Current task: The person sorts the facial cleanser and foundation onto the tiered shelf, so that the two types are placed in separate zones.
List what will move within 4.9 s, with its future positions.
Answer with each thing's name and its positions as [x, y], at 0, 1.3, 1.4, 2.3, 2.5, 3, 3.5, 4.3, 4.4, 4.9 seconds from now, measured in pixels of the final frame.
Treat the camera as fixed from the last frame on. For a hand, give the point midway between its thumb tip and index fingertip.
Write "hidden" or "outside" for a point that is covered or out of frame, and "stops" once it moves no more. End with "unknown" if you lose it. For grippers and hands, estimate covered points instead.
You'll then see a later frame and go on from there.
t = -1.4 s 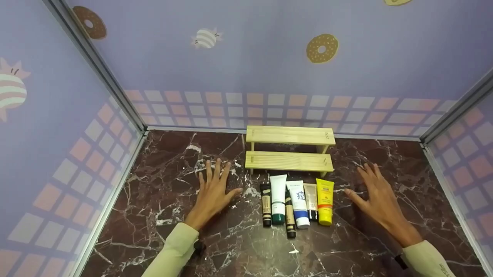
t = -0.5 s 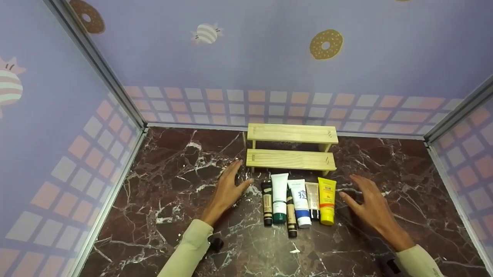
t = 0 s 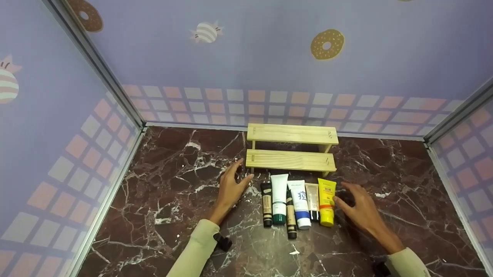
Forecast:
yellow facial cleanser tube: [327, 202] [327, 202] [327, 203] [325, 202] [326, 202] [333, 201] [340, 195] [346, 184] [346, 183] [349, 176]
right hand: [335, 187] [325, 193] [325, 194] [323, 194] [323, 194] [331, 194] [338, 189] [345, 178] [346, 177] [348, 169]

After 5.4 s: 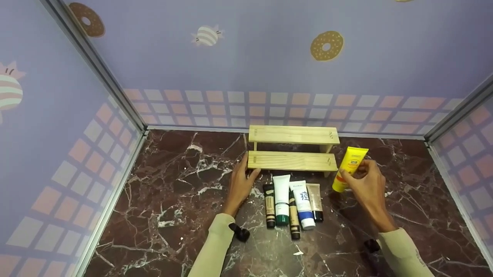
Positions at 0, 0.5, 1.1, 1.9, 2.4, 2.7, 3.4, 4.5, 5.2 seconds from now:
yellow facial cleanser tube: [349, 169] [345, 161] [328, 146] [317, 136] [305, 129] [295, 124] [282, 119] [271, 116] [270, 119]
right hand: [347, 164] [343, 157] [326, 142] [314, 132] [302, 125] [292, 120] [279, 115] [268, 112] [267, 115]

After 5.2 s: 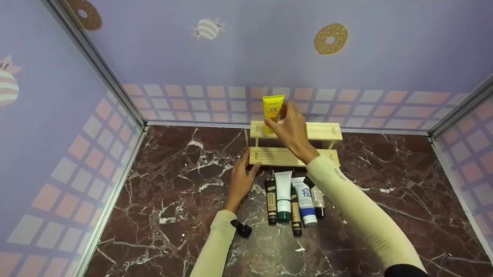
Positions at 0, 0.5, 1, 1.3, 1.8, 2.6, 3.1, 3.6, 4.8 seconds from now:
right hand: [269, 111] [280, 118] [288, 127] [293, 134] [300, 146] [313, 164] [316, 177] [320, 186] [314, 187]

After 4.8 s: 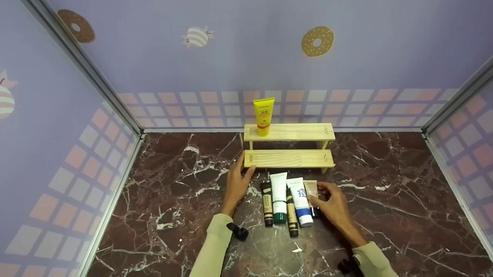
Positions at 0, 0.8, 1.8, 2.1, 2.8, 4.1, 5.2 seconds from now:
small beige foundation tube with black cap: [312, 198] [315, 196] [318, 192] [319, 192] [323, 185] [309, 160] [286, 152]
right hand: [309, 188] [312, 188] [315, 187] [316, 187] [320, 181] [306, 159] [284, 149]

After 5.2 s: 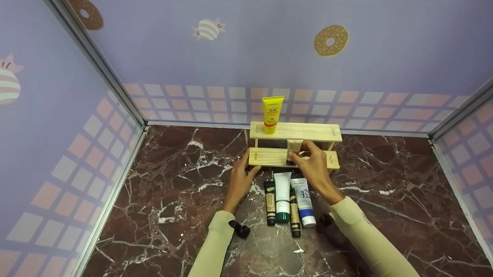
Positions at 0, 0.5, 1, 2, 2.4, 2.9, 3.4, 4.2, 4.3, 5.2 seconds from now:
small beige foundation tube with black cap: [293, 152] [284, 147] [274, 145] [265, 148] stops
right hand: [290, 148] [281, 145] [271, 141] [262, 143] [262, 144] [266, 144] [282, 147] [306, 167] [308, 170] [308, 188]

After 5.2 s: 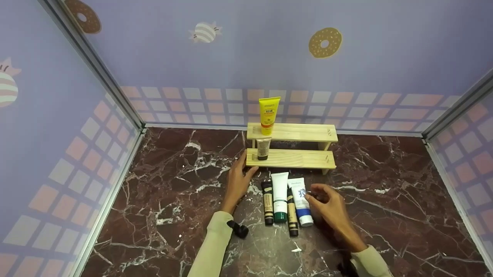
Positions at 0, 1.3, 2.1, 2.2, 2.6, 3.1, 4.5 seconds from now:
white and blue facial cleanser tube: [301, 202] [301, 202] [305, 199] [305, 198] [306, 194] [307, 194] [319, 190]
right hand: [305, 188] [298, 192] [301, 191] [302, 191] [302, 191] [304, 192] [316, 187]

